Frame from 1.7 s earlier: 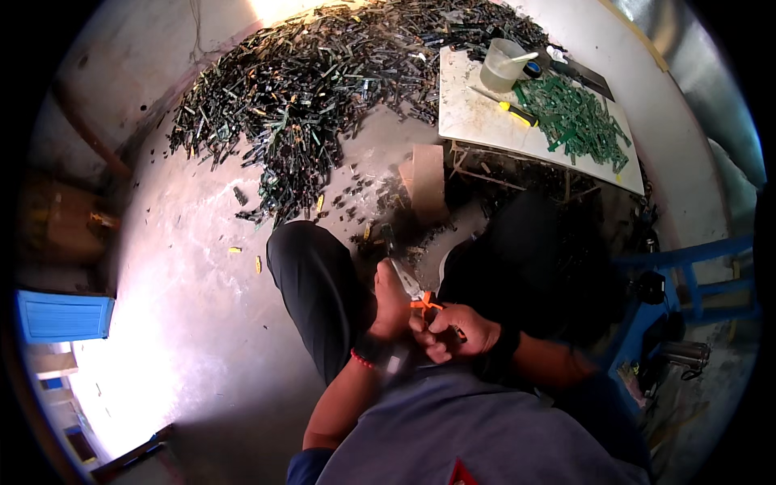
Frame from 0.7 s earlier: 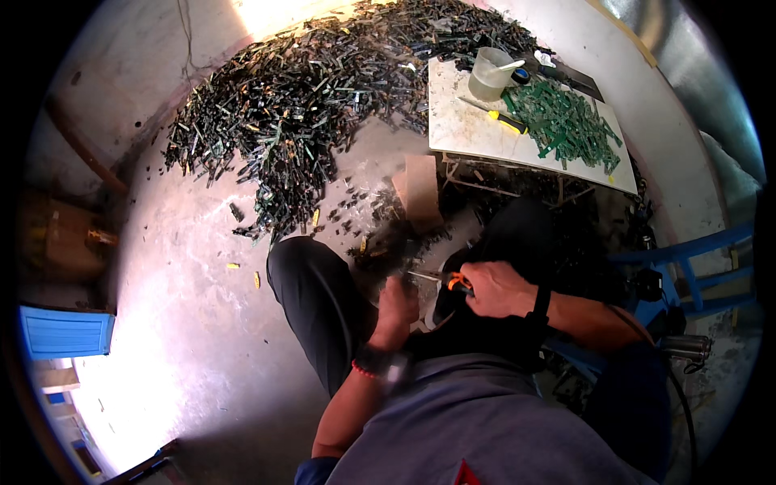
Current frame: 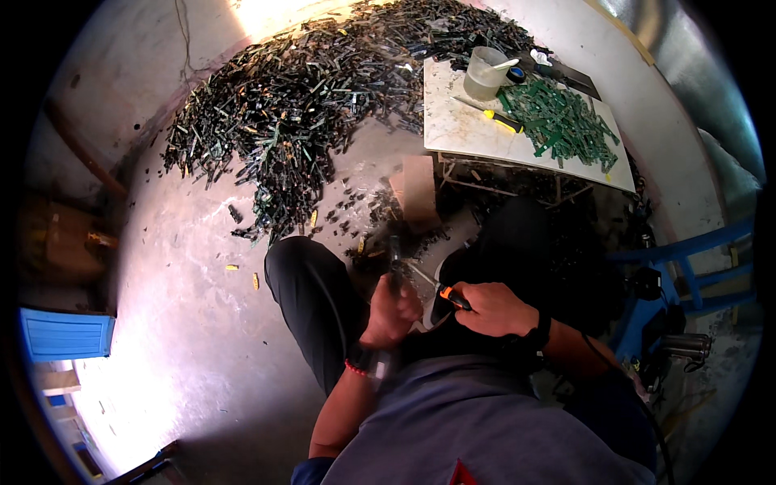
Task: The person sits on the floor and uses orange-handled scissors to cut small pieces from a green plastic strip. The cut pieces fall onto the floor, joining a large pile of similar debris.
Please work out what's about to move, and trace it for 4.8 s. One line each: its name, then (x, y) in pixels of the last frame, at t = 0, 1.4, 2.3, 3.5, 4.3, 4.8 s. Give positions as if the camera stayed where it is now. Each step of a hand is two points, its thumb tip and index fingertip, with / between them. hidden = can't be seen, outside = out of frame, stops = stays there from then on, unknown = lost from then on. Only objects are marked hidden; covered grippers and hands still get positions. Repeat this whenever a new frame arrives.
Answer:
orange-handled pliers: (443, 290) (444, 277) (437, 289) (429, 298) (426, 305) (411, 307)
left hand: (387, 270)/(403, 294) (394, 270)/(408, 292) (403, 286)/(402, 285) (390, 274)/(402, 290) (390, 278)/(402, 294) (384, 279)/(396, 287)
right hand: (462, 311)/(457, 298) (463, 290)/(470, 277) (451, 306)/(457, 308) (445, 322)/(438, 322) (441, 323)/(439, 320) (427, 331)/(419, 336)

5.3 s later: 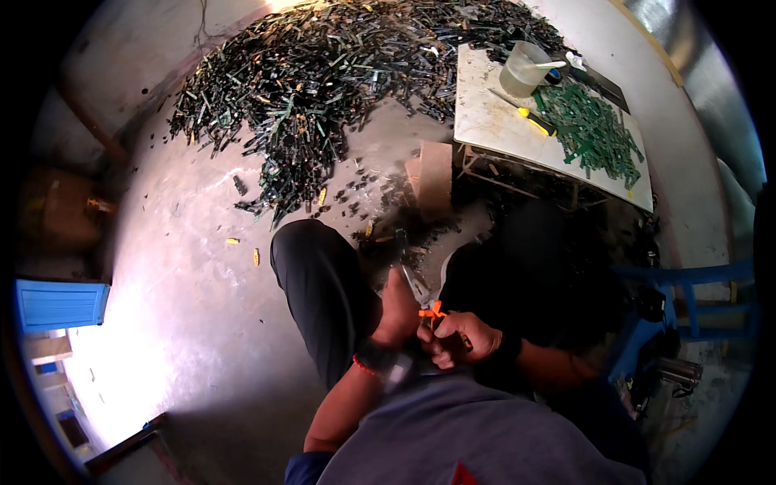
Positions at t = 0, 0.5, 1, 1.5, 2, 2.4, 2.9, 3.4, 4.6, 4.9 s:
orange-handled pliers: (429, 307) (434, 302) (439, 296) (452, 277) (456, 272) (430, 292) (423, 303) (423, 305) (441, 282) (436, 287)
left hand: (422, 274)/(410, 274) (401, 269)/(410, 282) (397, 265)/(408, 282) (400, 268)/(409, 286) (397, 268)/(406, 285) (386, 269)/(399, 287) (396, 268)/(401, 283) (389, 267)/(401, 282) stops
right hand: (445, 325)/(439, 327) (450, 324)/(436, 325) (451, 317)/(448, 318) (466, 298)/(468, 292) (465, 291)/(468, 279) (442, 313)/(443, 309) (434, 322)/(427, 324) (436, 320)/(432, 326) (447, 295)/(457, 288) (437, 303)/(440, 305)

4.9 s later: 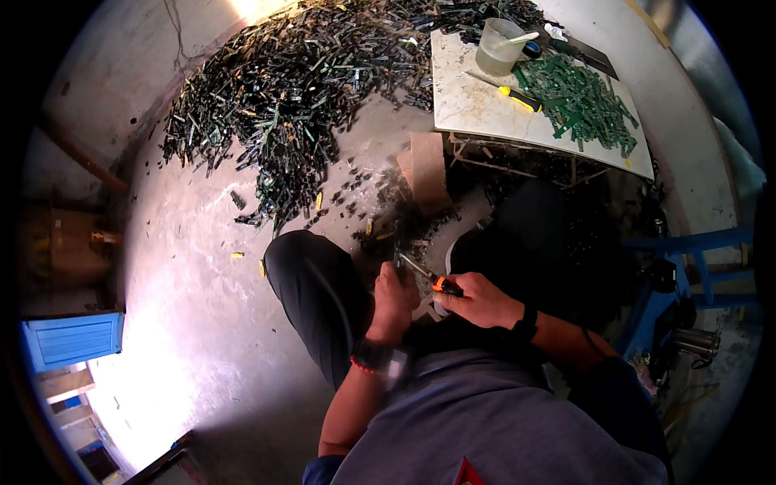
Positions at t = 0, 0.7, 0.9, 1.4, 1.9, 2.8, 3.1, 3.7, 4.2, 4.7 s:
orange-handled pliers: (435, 280) (448, 266) (446, 265) (452, 269) (430, 292) (441, 281) (441, 282) (456, 281) (449, 294) (466, 268)
dark green circuit board strip: (398, 256) (404, 253) (401, 254) (407, 258) (393, 259) (398, 256) (399, 257) (411, 257) (404, 261) (409, 267)
right hand: (437, 296)/(441, 298) (458, 277)/(469, 265) (452, 279)/(462, 266) (460, 284)/(471, 273) (436, 303)/(442, 311) (450, 297)/(457, 295) (449, 299)/(457, 294) (466, 300)/(469, 307) (457, 312)/(461, 318) (485, 276)/(491, 262)

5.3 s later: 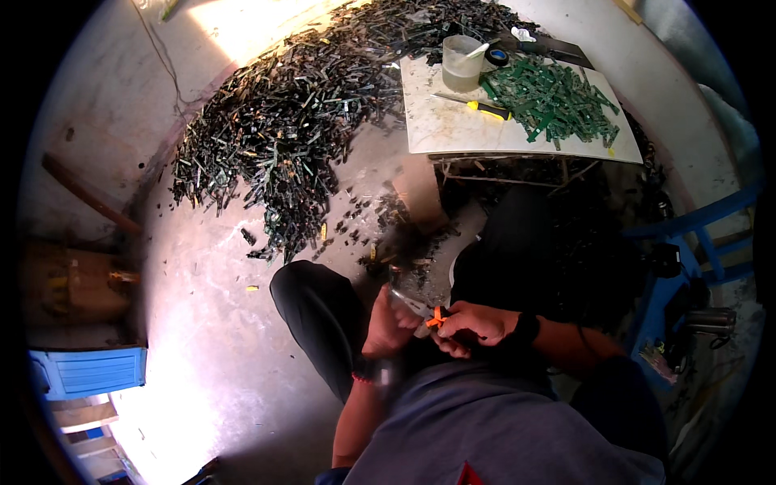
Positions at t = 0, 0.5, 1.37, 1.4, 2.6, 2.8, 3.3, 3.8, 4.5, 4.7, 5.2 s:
orange-handled pliers: (430, 314) (448, 272) (446, 287) (446, 287) (429, 326) (440, 315) (438, 282) (447, 293) (443, 296) (440, 302) (444, 307)
dark green circuit board strip: (393, 283) (395, 279) (404, 272) (404, 272) (393, 297) (400, 296) (397, 279) (408, 273) (400, 278) (397, 288) (399, 291)
left hand: (387, 281)/(394, 307) (390, 279)/(393, 307) (391, 277)/(398, 304) (391, 277)/(398, 304) (387, 277)/(385, 305) (391, 272)/(397, 296) (386, 274)/(401, 302) (396, 278)/(400, 309) (390, 280)/(404, 303) (388, 282)/(400, 303) (386, 278)/(407, 300)
right hand: (443, 334)/(442, 345) (457, 296)/(454, 286) (473, 298)/(469, 278) (472, 297)/(469, 277) (436, 340)/(438, 353) (445, 332)/(454, 340) (454, 294)/(458, 280) (454, 309)/(464, 309) (454, 309)/(461, 299) (450, 315)/(457, 305) (456, 320)/(461, 312)

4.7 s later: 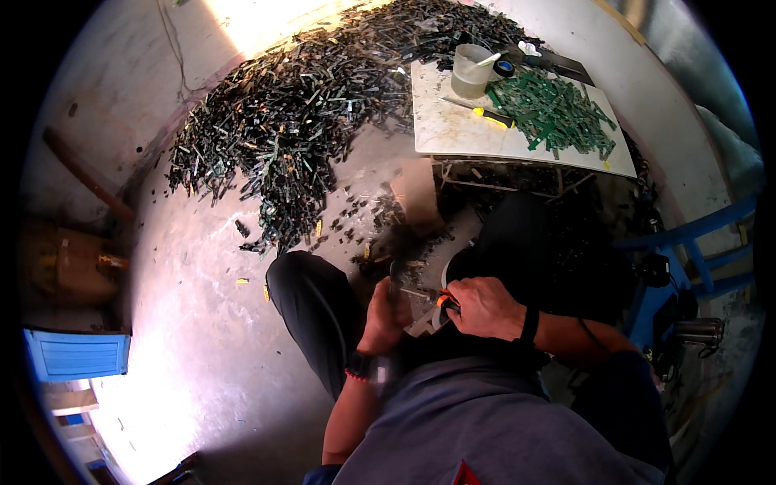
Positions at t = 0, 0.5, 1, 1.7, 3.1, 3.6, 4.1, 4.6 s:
orange-handled pliers: (438, 298) (442, 303) (446, 300) (443, 317) (444, 280) (429, 306) (461, 252) (415, 236)
dark green circuit board strip: (394, 284) (397, 287) (411, 280) (398, 301) (400, 263) (388, 288) (400, 275) (406, 278)
right hand: (447, 312)/(455, 302) (453, 317)/(458, 309) (458, 316)/(466, 313) (450, 329)/(457, 329) (454, 295)/(464, 287) (438, 320)/(445, 323) (450, 282)/(446, 277) (408, 262)/(414, 247)

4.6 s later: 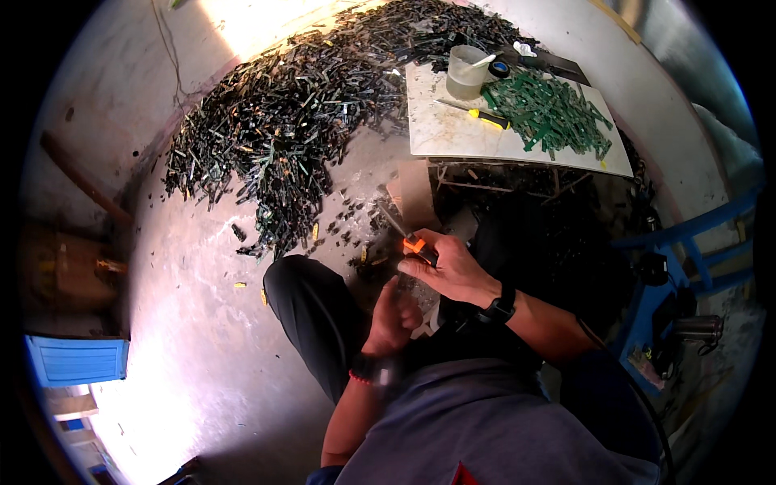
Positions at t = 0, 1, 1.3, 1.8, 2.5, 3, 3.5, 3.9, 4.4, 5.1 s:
orange-handled pliers: (410, 239) (454, 268) (445, 268) (437, 265) (436, 272) (438, 271) (441, 272) (451, 288) (450, 258) (420, 253)
dark green circuit board strip: (403, 281) (400, 267) (400, 264) (405, 266) (401, 266) (403, 266) (410, 269) (414, 277) (411, 277) (408, 280)
left hand: (390, 280)/(400, 305) (387, 274)/(395, 301) (386, 276)/(391, 303) (388, 277)/(394, 303) (387, 278)/(391, 306) (387, 278)/(392, 306) (399, 279)/(399, 303) (395, 280)/(397, 307) (395, 279)/(400, 310) (398, 286)/(416, 292)
right hand: (403, 266)/(410, 250) (478, 269)/(475, 257) (473, 264)/(471, 255) (463, 257)/(458, 237) (465, 267)/(464, 260) (466, 265)/(467, 254) (470, 264)/(466, 254) (471, 294)/(474, 287) (440, 284)/(439, 284) (419, 278)/(422, 257)

